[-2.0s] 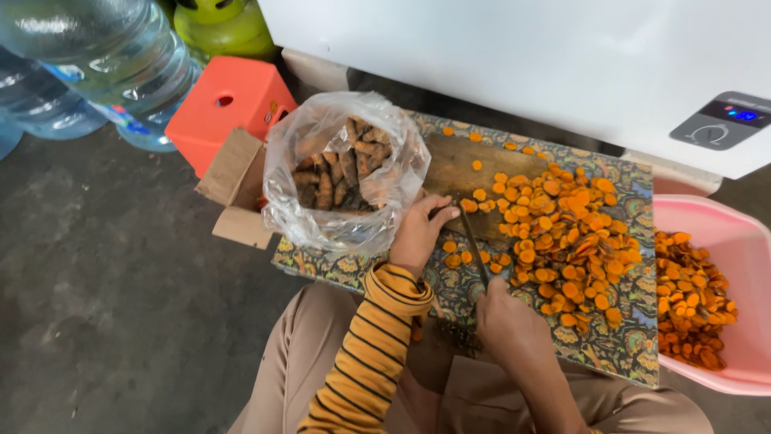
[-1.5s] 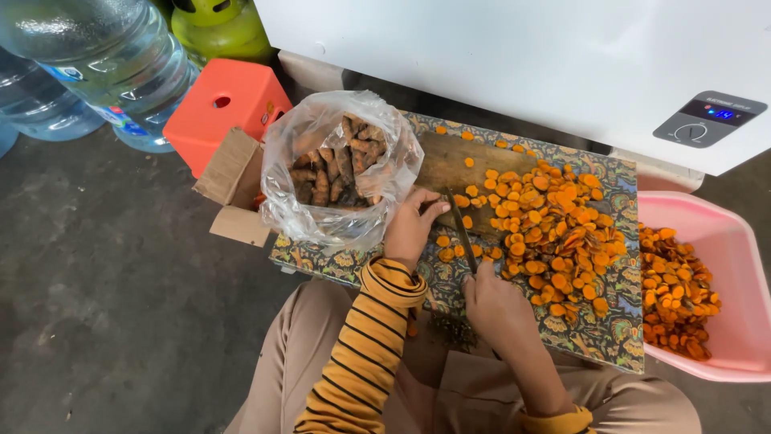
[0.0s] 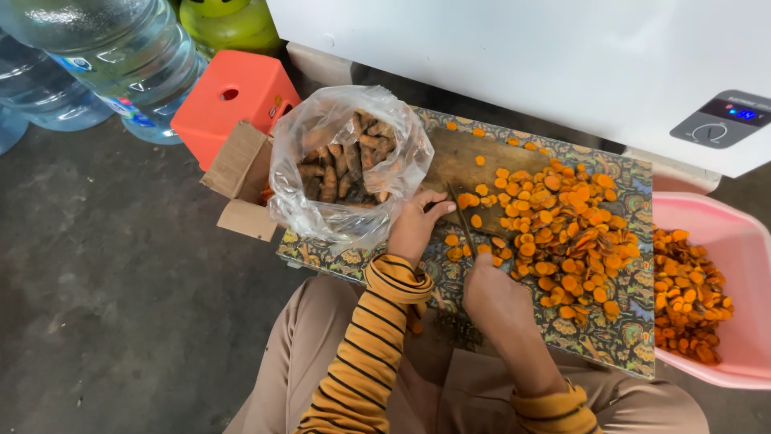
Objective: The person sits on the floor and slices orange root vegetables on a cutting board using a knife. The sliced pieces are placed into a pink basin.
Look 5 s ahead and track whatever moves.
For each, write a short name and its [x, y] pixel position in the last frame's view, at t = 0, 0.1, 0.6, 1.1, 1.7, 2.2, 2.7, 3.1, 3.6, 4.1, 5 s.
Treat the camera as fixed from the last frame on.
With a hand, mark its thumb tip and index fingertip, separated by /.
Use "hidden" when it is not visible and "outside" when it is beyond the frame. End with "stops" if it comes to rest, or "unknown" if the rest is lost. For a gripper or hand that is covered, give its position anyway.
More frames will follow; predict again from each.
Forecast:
kitchen knife with black handle: [472, 250] [468, 244] [468, 246] [470, 247] [513, 251] [492, 258] [526, 285] [506, 274] [497, 270] [496, 267] [499, 263]
short brown turmeric root: [437, 204] [437, 206] [434, 202] [434, 204] [442, 203] [453, 199] stops
left hand: [457, 200]/[449, 196] [456, 203]/[449, 200] [453, 200]/[446, 199] [455, 200]/[449, 200] [456, 201]/[453, 195] [464, 198]/[461, 203] [466, 197]/[466, 190] [468, 205]/[467, 198] [467, 201]/[462, 208] [466, 196]/[455, 209] [466, 196]/[451, 206]
right hand: [478, 281]/[491, 268] [475, 274]/[487, 255] [473, 270]/[481, 272] [472, 275]/[483, 277] [503, 267]/[514, 282] [489, 286]/[499, 273] [522, 312]/[531, 313] [504, 298]/[513, 296] [494, 299]/[509, 311] [491, 294]/[510, 310] [494, 292]/[514, 306]

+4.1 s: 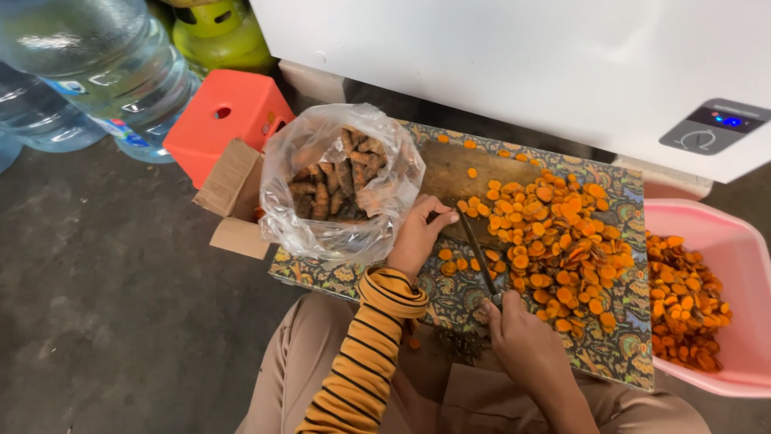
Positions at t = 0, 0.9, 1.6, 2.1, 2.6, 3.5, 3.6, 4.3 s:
kitchen knife with black handle: [488, 280] [491, 276] [487, 274] [486, 272] [479, 267] [482, 276] [481, 272] [475, 268]
right hand: [483, 308]/[504, 324] [487, 306]/[507, 319] [483, 298]/[497, 313] [487, 296]/[497, 315] [477, 293]/[491, 308] [479, 300]/[497, 314] [477, 296]/[493, 308] [476, 298]/[491, 303]

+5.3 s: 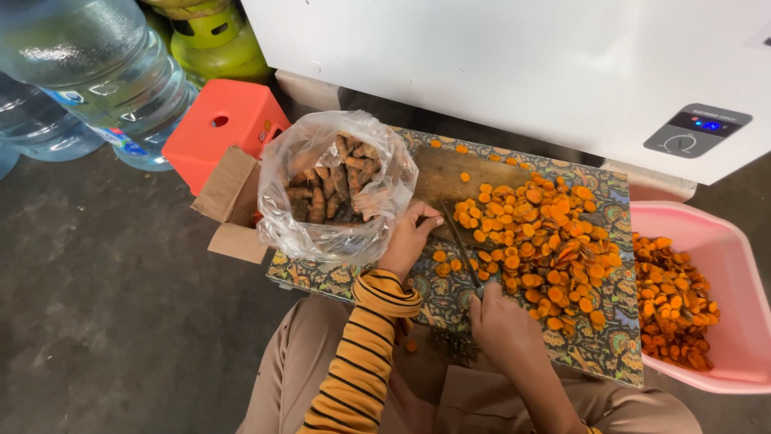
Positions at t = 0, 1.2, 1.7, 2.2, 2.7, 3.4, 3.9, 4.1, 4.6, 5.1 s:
kitchen knife with black handle: [472, 274] [524, 284] [517, 265] [526, 268] [515, 273] [485, 274] [487, 267] [480, 262] [487, 278] [488, 280]
long brown turmeric root: hidden hidden hidden [335, 175] [355, 214] [450, 218] stops
left hand: [440, 214]/[435, 224] [493, 249]/[490, 238] [345, 194]/[351, 185] [351, 183]/[324, 181] [372, 206]/[365, 183] [465, 215]/[456, 211] [465, 213]/[454, 215] stops
right hand: [468, 298]/[484, 313] [515, 300]/[519, 322] [506, 286]/[495, 304] [513, 289]/[505, 301] [509, 294]/[496, 300] [478, 301]/[490, 316] [496, 304]/[505, 313] [484, 297]/[493, 305] [482, 300]/[494, 316] [482, 301]/[497, 316]

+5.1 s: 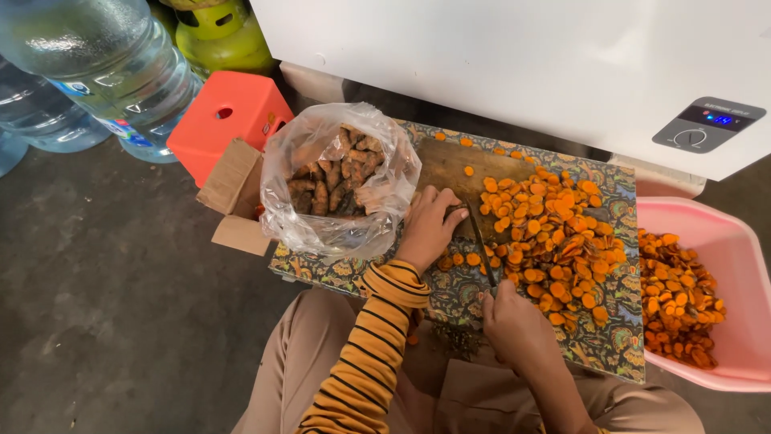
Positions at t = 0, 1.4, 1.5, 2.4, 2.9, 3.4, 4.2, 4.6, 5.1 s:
kitchen knife with black handle: [489, 272] [485, 266] [483, 265] [483, 268] [476, 263] [482, 268] [479, 268] [480, 269] [474, 265]
long brown turmeric root: [452, 210] [449, 210] [449, 210] [446, 208] [445, 213] [439, 209] stops
right hand: [482, 293]/[498, 309] [481, 293]/[492, 308] [475, 297]/[488, 309] [477, 290]/[489, 305] [475, 286]/[486, 296] [475, 293]/[489, 310] [475, 290]/[488, 301] [472, 290]/[487, 307] [473, 285]/[486, 290]

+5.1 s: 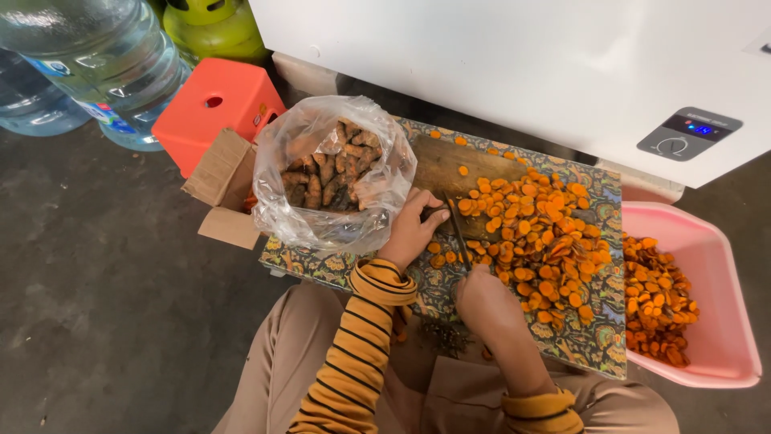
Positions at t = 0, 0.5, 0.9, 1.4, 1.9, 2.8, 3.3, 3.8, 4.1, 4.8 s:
kitchen knife with black handle: [466, 262] [469, 262] [465, 255] [469, 260] [470, 259] [467, 255] [460, 247] [460, 254] stops
left hand: [447, 209]/[438, 212] [447, 206]/[438, 211] [447, 203]/[440, 209] [447, 201]/[434, 208] [448, 202]/[439, 207] [444, 203]/[440, 204] [445, 203]/[434, 203] [443, 204]/[433, 203] [440, 201]/[431, 202] [437, 195]/[425, 205]

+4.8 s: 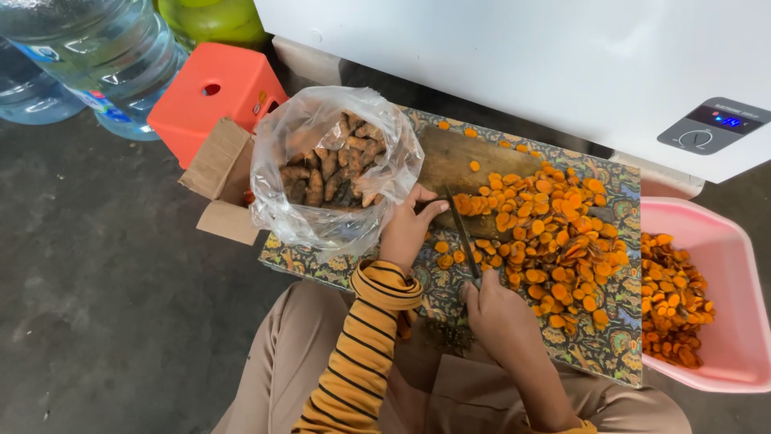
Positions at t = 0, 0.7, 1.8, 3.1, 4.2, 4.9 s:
left hand: [445, 199]/[432, 210] [441, 200]/[438, 206] [446, 203]/[439, 200] [438, 197]/[435, 206] [443, 218]/[440, 215] [445, 207]/[440, 212]

